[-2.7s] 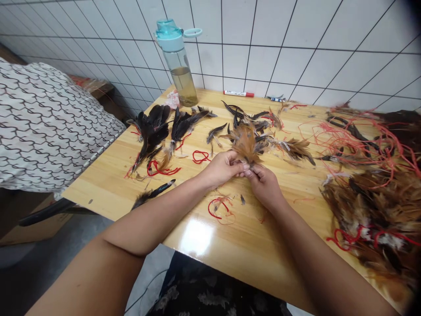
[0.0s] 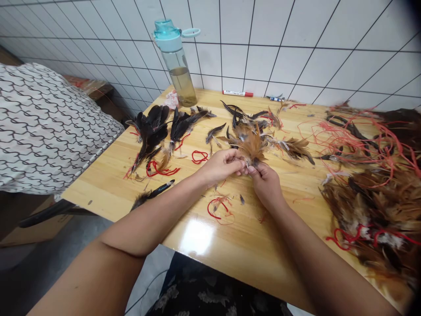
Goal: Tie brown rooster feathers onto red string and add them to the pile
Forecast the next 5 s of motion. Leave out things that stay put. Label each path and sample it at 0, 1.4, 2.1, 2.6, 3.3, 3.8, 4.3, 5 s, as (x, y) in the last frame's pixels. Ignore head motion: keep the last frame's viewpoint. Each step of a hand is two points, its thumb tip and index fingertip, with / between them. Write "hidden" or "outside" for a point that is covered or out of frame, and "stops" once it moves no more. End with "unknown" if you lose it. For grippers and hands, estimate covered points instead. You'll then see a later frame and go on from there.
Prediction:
bunch of brown rooster feathers: (251, 147) (275, 144) (275, 144) (265, 145) (252, 147) stops
left hand: (250, 166)/(247, 164) (232, 153)/(235, 153) (236, 162)/(239, 164) (239, 160)/(242, 163) (244, 164)/(247, 165) (245, 165)/(245, 165) (247, 166)/(248, 165) (247, 163)/(242, 165)
right hand: (249, 168)/(247, 175) (262, 158)/(262, 164) (263, 156)/(262, 165) unknown

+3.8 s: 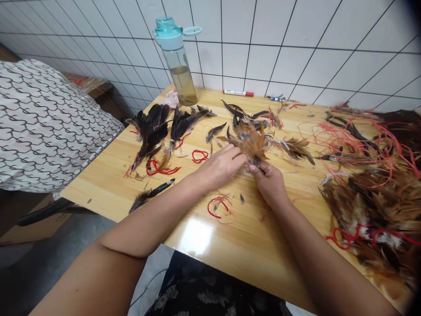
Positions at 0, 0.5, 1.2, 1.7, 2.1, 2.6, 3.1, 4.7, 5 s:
bunch of brown rooster feathers: (253, 147) (253, 146) (254, 147) (255, 148) (255, 150) (253, 156) (241, 146) (257, 144) (260, 146)
red string: (164, 171) (164, 171) (164, 171) (164, 171) (164, 171) (164, 171) (164, 171) (164, 169) (153, 162)
left hand: (246, 164)/(246, 165) (248, 165)/(248, 165) (248, 162)/(243, 164) (249, 164)/(244, 166) (253, 167)/(247, 166) (255, 174)/(253, 173) (253, 169)/(248, 173) (149, 168)/(159, 169) (147, 150)/(149, 151)
right hand: (250, 166)/(248, 171) (247, 168)/(245, 172) (248, 168)/(246, 174) (248, 167)/(243, 164) (246, 169)/(246, 178) (246, 174)/(251, 185) (244, 174)/(244, 181) (254, 165)/(254, 174) unknown

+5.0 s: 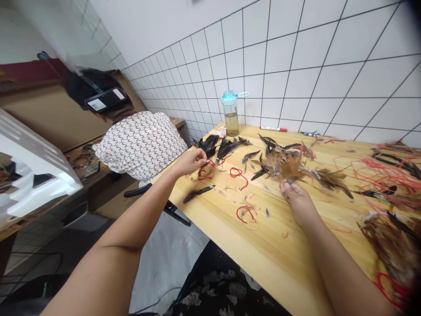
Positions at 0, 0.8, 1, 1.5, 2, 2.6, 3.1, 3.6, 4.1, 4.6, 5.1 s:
bunch of brown rooster feathers: (285, 168) (292, 170) (292, 170) (287, 169) (284, 169) (284, 170) (271, 189) (260, 191) (274, 169) (270, 195) (261, 182)
red string: (206, 169) (275, 180) (271, 180) (244, 177) (267, 180) (269, 183) (273, 182) (273, 186) (266, 184) (274, 183) (270, 192)
left hand: (205, 161)/(205, 162) (277, 179)/(273, 180) (269, 172)/(266, 173) (246, 159)/(243, 161) (262, 173)/(259, 175) (264, 174)/(261, 176) (273, 191)/(271, 195) (270, 181)/(266, 185) (270, 186)/(268, 190) (274, 190)/(272, 193) (266, 184)/(266, 189)

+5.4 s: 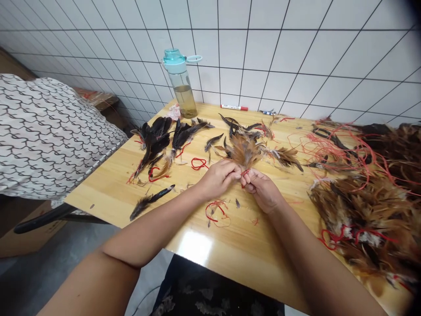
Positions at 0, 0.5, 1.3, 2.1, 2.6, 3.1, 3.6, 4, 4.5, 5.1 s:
bunch of brown rooster feathers: (245, 154) (243, 154) (241, 155) (240, 154) (239, 157) (241, 156) (241, 156) (241, 157) (239, 161) (237, 163)
red string: (245, 175) (244, 176) (240, 178) (239, 179) (243, 178) (240, 170) (237, 176) (238, 176) (233, 174) (235, 178)
left hand: (241, 173)/(240, 179) (242, 178)/(240, 179) (244, 174)/(241, 174) (237, 176)/(244, 177) (239, 177)/(238, 179) (239, 173)/(237, 169) (243, 175)/(240, 174) (244, 177)/(238, 175) (233, 175)/(233, 172) (233, 179)/(239, 178)
right hand: (246, 170)/(248, 182) (239, 178)/(244, 181) (239, 173)/(245, 188) (241, 173)/(247, 189) (238, 177)/(244, 192) (240, 174)/(243, 192) (239, 173)/(240, 187) (240, 170)/(241, 187) (242, 173)/(242, 173) (239, 179)/(237, 181)

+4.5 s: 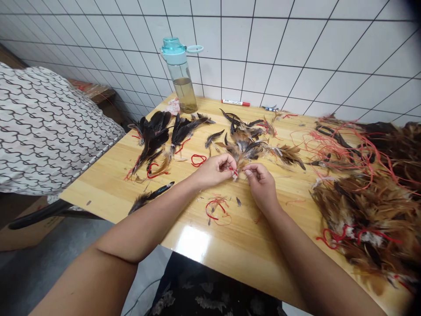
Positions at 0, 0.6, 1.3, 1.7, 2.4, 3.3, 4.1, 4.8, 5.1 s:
red string: (235, 172) (237, 176) (240, 175) (239, 176) (237, 172) (241, 173) (246, 168) (248, 171) (248, 173)
left hand: (234, 173)/(234, 170) (234, 177)/(240, 176) (238, 172)/(241, 176) (238, 174)/(239, 176) (226, 170)/(227, 172) (239, 171)/(231, 170) (237, 169)/(229, 168) (236, 173)/(234, 176) (239, 177)/(238, 180)
right hand: (244, 171)/(243, 171) (240, 176)/(238, 179) (242, 174)/(239, 172) (241, 176)/(240, 176) (246, 174)/(243, 176) (241, 177)/(236, 181) (245, 178)/(241, 182) (239, 174)/(237, 173) (240, 175)/(238, 177)

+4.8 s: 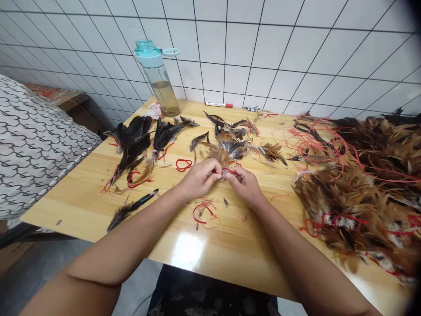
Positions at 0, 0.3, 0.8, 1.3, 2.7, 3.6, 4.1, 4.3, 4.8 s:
bunch of brown rooster feathers: (222, 155) (224, 155) (231, 155) (233, 153) (304, 201) stops
red string: (232, 171) (233, 173) (235, 177) (238, 177) (312, 226) hidden hidden hidden hidden
small tuft of brown and dark feathers: (270, 152) (270, 152) (270, 152) (270, 152) (270, 152) (270, 152) (277, 144) (278, 144) (296, 164)
left hand: (220, 174)/(219, 177) (223, 178)/(223, 181) (226, 179)/(225, 181) (227, 181)/(229, 181) (213, 174)/(215, 176) (243, 159)/(246, 157) (267, 144)/(266, 145) (273, 148)/(270, 150) (260, 146)/(263, 142)
right hand: (224, 174)/(223, 174) (226, 176)/(224, 177) (226, 177)/(227, 180) (228, 176)/(227, 178) (309, 214)/(311, 225) (241, 182)/(242, 185) (245, 179)/(243, 182) stops

